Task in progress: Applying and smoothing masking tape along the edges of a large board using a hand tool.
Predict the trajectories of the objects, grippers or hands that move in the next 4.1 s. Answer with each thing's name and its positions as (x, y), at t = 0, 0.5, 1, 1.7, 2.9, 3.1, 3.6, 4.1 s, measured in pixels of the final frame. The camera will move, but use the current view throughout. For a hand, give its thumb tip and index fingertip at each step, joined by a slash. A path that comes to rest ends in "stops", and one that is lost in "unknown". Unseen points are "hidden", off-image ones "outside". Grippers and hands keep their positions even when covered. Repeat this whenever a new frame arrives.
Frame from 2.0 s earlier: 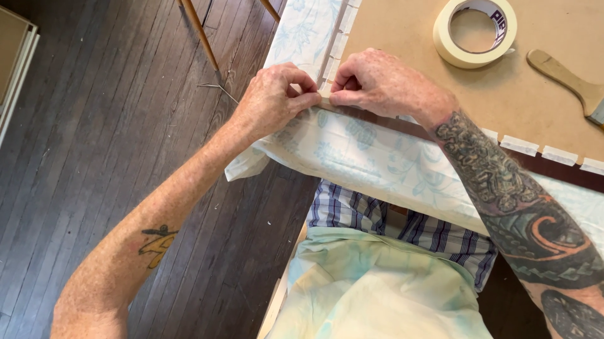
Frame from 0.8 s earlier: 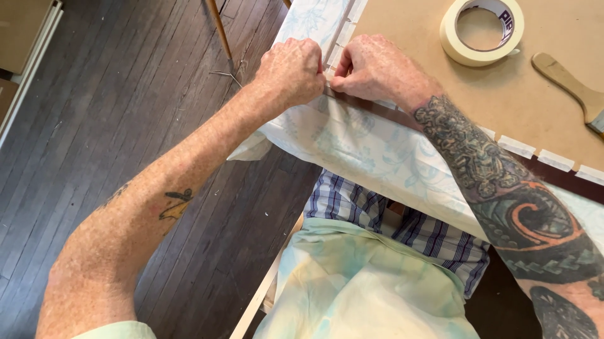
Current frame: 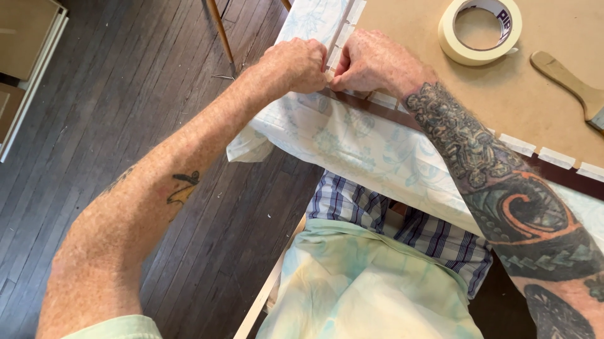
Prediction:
wooden-handled paintbrush: (579, 90) (579, 90) (579, 90) (579, 90) (579, 90) (579, 90) (583, 85) (392, 74)
left hand: (324, 78)/(319, 69) (321, 86)/(298, 72) (321, 84)/(302, 80) (326, 78)/(302, 79) (358, 144)/(333, 82) (357, 146)/(335, 87) (363, 131)/(332, 73) (348, 120)/(326, 84)
right hand: (341, 85)/(343, 92) (333, 89)/(344, 84) (337, 84)/(349, 77) (339, 86)/(349, 79) (379, 54)/(387, 53) (581, 66)/(603, 36) (573, 84)/(580, 68) (372, 95)/(347, 74)

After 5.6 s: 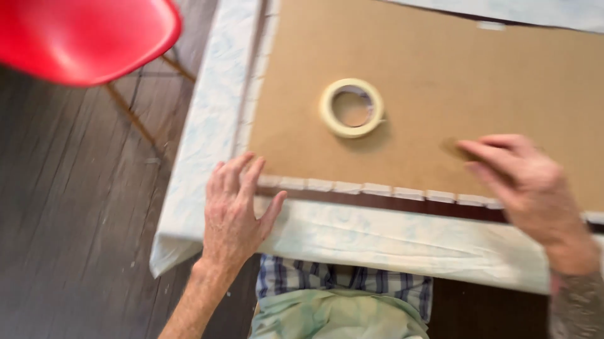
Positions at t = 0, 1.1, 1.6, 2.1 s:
large brown board with dark taped edges: (472, 108) (472, 108) (461, 122) (476, 128)
roll of masking tape: (351, 107) outside outside hidden
wooden-handled paintbrush: (500, 174) outside outside outside
left hand: (283, 191)/(262, 160) (421, 6)/outside (184, 163)/(177, 163) (225, 182)/(203, 191)
right hand: (474, 169)/(463, 142) outside outside outside

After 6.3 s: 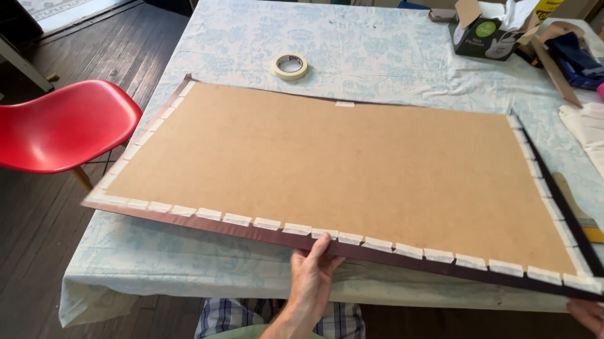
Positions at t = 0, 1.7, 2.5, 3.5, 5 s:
large brown board with dark taped edges: (335, 165) (343, 87) (318, 182) (325, 181) (312, 162)
left hand: (325, 237)/(314, 244) outside (341, 100)/(318, 108) (278, 126)/(279, 113) (155, 261)/(160, 247)
right hand: (575, 325)/(569, 295) (431, 186)/(448, 162) (304, 281)/(306, 267) (354, 270)/(357, 258) (393, 233)/(386, 214)

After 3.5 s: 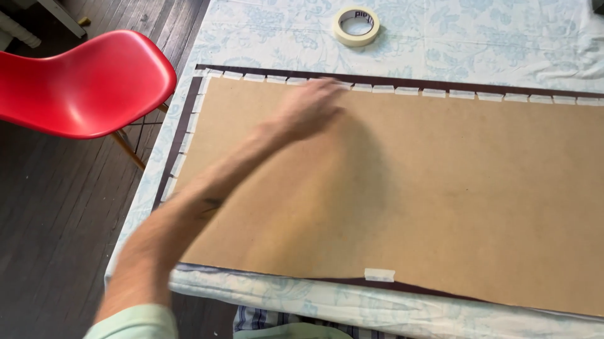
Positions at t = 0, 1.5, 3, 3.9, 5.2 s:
large brown board with dark taped edges: (396, 184) (385, 164) (381, 171) stops
left hand: (341, 108)/(343, 90) (202, 267)/(207, 254) (247, 268)/(245, 273) (246, 271)/(247, 271) (301, 274)/(299, 269)
right hand: (429, 304)/(429, 284) (490, 272)/(487, 249) (290, 278)/(288, 272) (300, 276)/(298, 273) (444, 310)/(444, 300)

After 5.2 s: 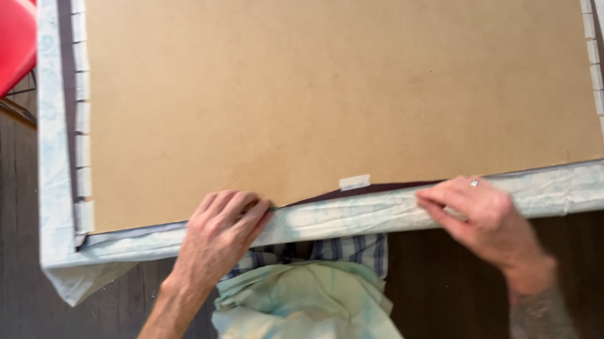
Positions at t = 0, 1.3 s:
left hand: (270, 210)/(266, 205) outside
right hand: (422, 205)/(422, 195) (456, 196)/(458, 188)

